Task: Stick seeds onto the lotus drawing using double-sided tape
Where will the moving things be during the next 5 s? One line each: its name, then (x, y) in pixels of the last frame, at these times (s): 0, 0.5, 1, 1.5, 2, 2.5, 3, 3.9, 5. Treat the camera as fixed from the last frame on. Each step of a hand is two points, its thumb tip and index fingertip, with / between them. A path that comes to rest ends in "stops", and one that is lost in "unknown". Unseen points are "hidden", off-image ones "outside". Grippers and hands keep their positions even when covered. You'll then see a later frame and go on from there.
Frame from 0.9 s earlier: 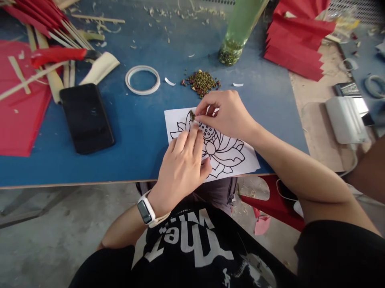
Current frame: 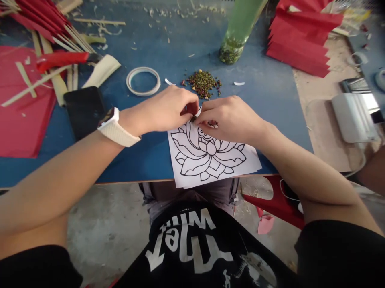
left hand: (187, 114)/(194, 116) (190, 118)/(197, 121) (192, 116)/(195, 119) (187, 116)/(197, 124) (186, 116)/(193, 125) (190, 121)/(197, 123) (192, 123)/(195, 126) (194, 121)/(195, 122) (187, 122)/(186, 122)

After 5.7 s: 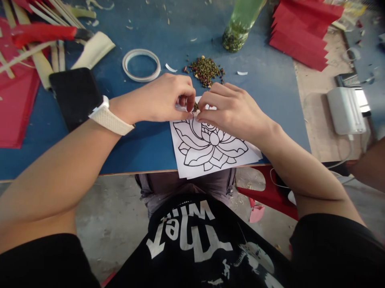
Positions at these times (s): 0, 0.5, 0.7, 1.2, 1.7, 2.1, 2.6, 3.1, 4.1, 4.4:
left hand: (190, 114)/(187, 113) (188, 114)/(187, 113) (188, 115)/(188, 113) (188, 113)/(184, 111) (188, 114)/(186, 111) (189, 115)/(186, 112) (189, 115)/(184, 111) (187, 115)/(187, 111) (188, 118)/(192, 105) (190, 119)/(196, 104)
right hand: (199, 112)/(199, 120) (199, 111)/(196, 118) (201, 114)/(196, 121) (197, 113)/(191, 118) (200, 107)/(196, 112) (200, 115)/(195, 121) (196, 112)/(190, 116) (199, 112)/(203, 119) (205, 106)/(204, 103) (208, 100)/(213, 97)

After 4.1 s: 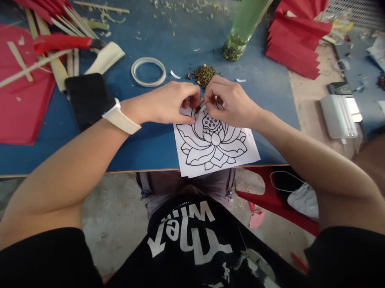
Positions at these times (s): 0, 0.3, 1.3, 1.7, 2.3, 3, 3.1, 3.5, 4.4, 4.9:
roll of white double-sided tape: (149, 72) (149, 72) (149, 72) (149, 72) (152, 74) (181, 49) (173, 39) (161, 25) (166, 39) (166, 39)
narrow white tape backing strip: (203, 105) (208, 103) (204, 84) (188, 57) (201, 37) (199, 50) (199, 50) (199, 52) stops
left hand: (190, 121)/(194, 109) (192, 121)/(197, 107) (195, 116)/(199, 118) (187, 96)/(188, 98) (156, 87)/(153, 85) (176, 57)/(177, 55) (175, 54)/(175, 49) (167, 52)/(171, 44) (168, 57)/(174, 49) (170, 57)/(176, 51)
right hand: (206, 109)/(205, 107) (209, 104)/(214, 101) (202, 85)/(212, 85) (179, 54)/(193, 55) (186, 47)/(178, 20) (199, 61)/(191, 42) (202, 53)/(194, 28) (190, 61)/(192, 60) (191, 58)/(193, 47) (192, 59)/(194, 51)

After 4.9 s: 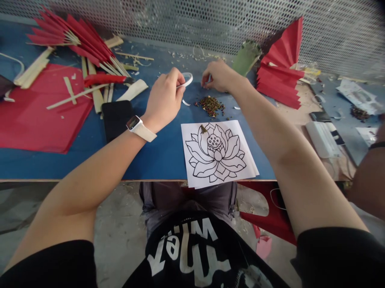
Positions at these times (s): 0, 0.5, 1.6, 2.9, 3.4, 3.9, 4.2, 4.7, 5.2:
roll of white double-sided tape: (182, 80) (173, 73) (179, 81) (188, 86) (211, 97) (210, 100) (214, 95) (213, 108) (217, 109)
curved white tape backing strip: (186, 103) (187, 104) (237, 108) (283, 176) hidden hidden hidden hidden hidden
short white tape backing strip: (236, 108) (236, 108) (236, 108) (291, 180) hidden hidden hidden hidden hidden
narrow white tape backing strip: (206, 86) hidden (236, 107) (282, 177) hidden hidden hidden hidden hidden
left hand: (184, 91)/(188, 87) (179, 84)/(181, 82) (181, 89)/(185, 88) (192, 92)/(187, 90) (213, 108)/(207, 101) (215, 106)/(210, 103) (210, 98)/(208, 102) (211, 105)/(211, 105) (214, 110)/(216, 110)
right hand: (199, 90)/(200, 85) (189, 102)/(181, 101) (241, 109)/(233, 107) (283, 169)/(284, 176) (226, 133)/(220, 117) (218, 100)/(210, 104) (224, 100)/(213, 97) (216, 106)/(213, 98) (212, 111)/(214, 106)

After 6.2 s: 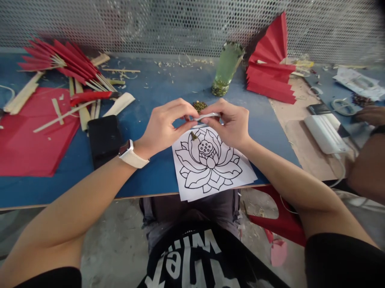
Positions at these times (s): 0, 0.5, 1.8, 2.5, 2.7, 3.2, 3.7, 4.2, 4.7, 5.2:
roll of white double-sided tape: (203, 118) (202, 116) (191, 111) (186, 104) (186, 105) (183, 106) (186, 111) (190, 114) (190, 106) (185, 107)
left hand: (200, 120)/(198, 120) (197, 119)/(198, 118) (199, 116)/(194, 129) (194, 117)/(197, 124) (194, 119)/(196, 125) (194, 118)/(189, 131) (190, 118)/(184, 133) (193, 122)/(187, 135) (194, 117)/(199, 119) (193, 117)/(197, 120)
right hand: (201, 119)/(197, 116) (201, 119)/(198, 112) (208, 114)/(203, 112) (199, 121)/(206, 109) (202, 116)/(201, 116) (201, 118)/(195, 121) (200, 124)/(191, 124) (205, 127)/(192, 125) (199, 117)/(196, 117) (198, 119)/(197, 122)

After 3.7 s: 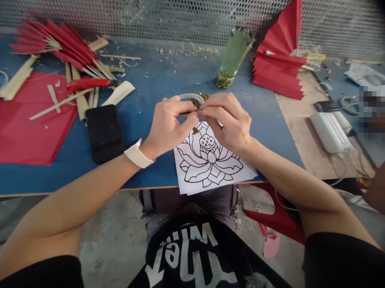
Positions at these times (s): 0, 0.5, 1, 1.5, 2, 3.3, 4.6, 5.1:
roll of white double-sided tape: (188, 103) (192, 106) (192, 98) (188, 99) (194, 99) (158, 99) stops
small piece of double-sided tape: (200, 111) (200, 110) (199, 109) (199, 109) (199, 111) (198, 110) (198, 145) (195, 145)
left hand: (192, 111)/(185, 126) (195, 115)/(188, 128) (196, 110)/(201, 112) (195, 110)/(199, 113) (201, 110)/(198, 120) (211, 111)/(192, 113) (191, 124)/(188, 126) (190, 124)/(188, 127)
right hand: (202, 117)/(192, 117) (207, 121)/(194, 118) (202, 110)/(198, 110) (201, 112)/(199, 115) (201, 116)/(193, 114) (190, 116)/(197, 113) (200, 145)/(204, 135) (200, 145)/(203, 138)

